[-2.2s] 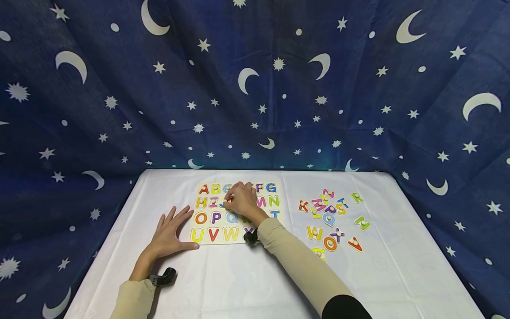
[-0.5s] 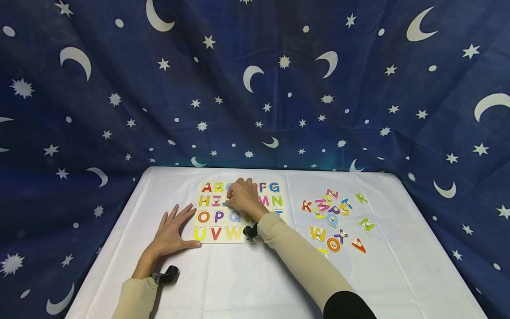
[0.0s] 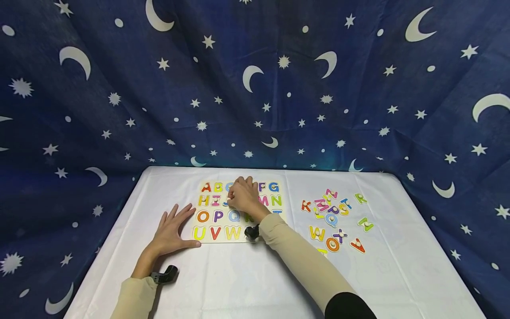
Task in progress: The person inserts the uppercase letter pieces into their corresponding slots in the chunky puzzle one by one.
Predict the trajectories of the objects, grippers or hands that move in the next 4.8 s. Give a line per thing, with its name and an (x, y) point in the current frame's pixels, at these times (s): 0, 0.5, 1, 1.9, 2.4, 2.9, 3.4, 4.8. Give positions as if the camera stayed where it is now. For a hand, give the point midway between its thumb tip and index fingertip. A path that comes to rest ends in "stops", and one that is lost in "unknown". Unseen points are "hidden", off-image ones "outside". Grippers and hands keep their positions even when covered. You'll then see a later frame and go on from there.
red letter K piece: (307, 206) (307, 206) (307, 206) (307, 206) (306, 206) (305, 202) (273, 191) (236, 201)
right hand: (231, 203) (230, 203) (229, 203) (302, 197) (306, 206) (304, 202) (273, 193) (234, 202)

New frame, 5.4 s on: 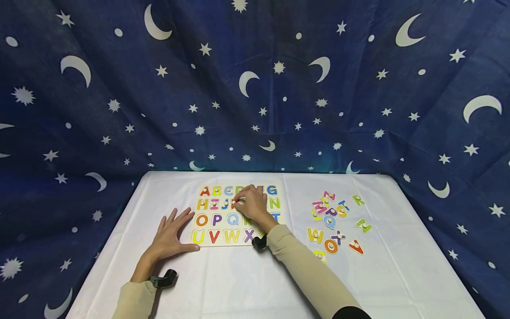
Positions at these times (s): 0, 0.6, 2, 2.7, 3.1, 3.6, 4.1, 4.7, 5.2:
right hand: (234, 204) (234, 204) (275, 191) (322, 197) (338, 200) (350, 202) (355, 203) (352, 205) (322, 211)

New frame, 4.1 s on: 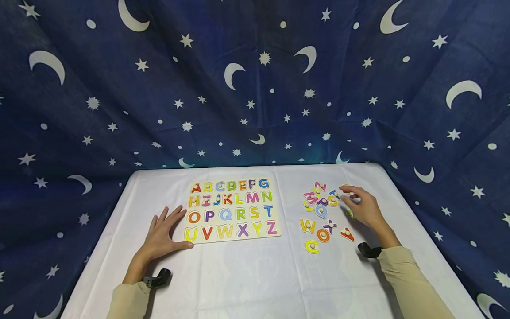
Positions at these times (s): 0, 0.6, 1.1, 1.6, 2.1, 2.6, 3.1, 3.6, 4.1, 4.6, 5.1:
yellow letter L piece: (308, 206) (308, 206) (308, 206) (307, 205) (297, 200) (257, 196) (239, 199) stops
right hand: (345, 193) (342, 195) (313, 202) (310, 206) (300, 201) (259, 195) (238, 198) (236, 200) (238, 199) (238, 199) (261, 190)

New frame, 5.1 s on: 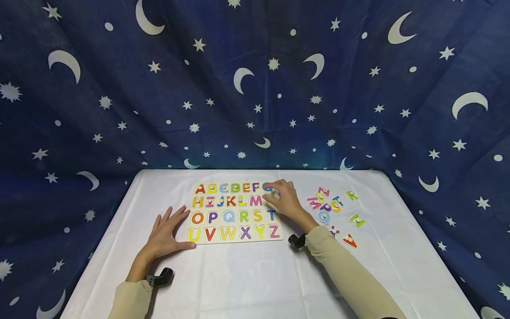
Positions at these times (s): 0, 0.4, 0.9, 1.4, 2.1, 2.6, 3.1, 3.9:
pink letter M piece: (314, 204) (314, 203) (313, 202) (313, 203) (305, 196) (277, 195) (256, 198) (255, 200)
right hand: (265, 193) (295, 191) (319, 200) (319, 203) (310, 197) (281, 195) (261, 197) (256, 200)

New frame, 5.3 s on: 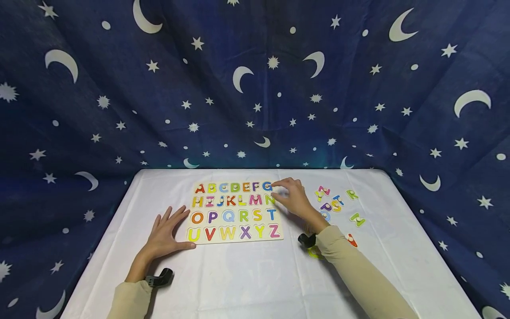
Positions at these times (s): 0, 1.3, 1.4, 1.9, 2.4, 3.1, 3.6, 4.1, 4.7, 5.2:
green letter N piece: (358, 219) (358, 218) (357, 218) (356, 217) (356, 216) (341, 194) (305, 185) (274, 193) (269, 199) (269, 199)
right hand: (274, 191) (360, 219) (360, 220) (362, 221) (362, 221) (347, 194) (308, 185) (277, 192) (271, 199) (271, 200)

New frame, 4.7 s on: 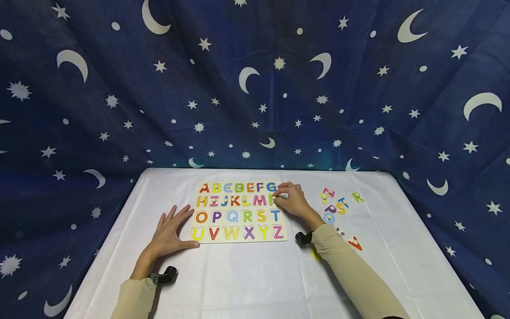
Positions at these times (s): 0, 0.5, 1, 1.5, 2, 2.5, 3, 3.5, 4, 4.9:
orange letter O piece: (330, 243) (330, 243) (330, 243) (330, 243) (330, 243) (330, 242) (330, 242) (330, 242) (321, 229) (232, 211)
right hand: (275, 199) (275, 200) (275, 201) (283, 200) (310, 228) (327, 244) (333, 245) (333, 245) (326, 232) (232, 212)

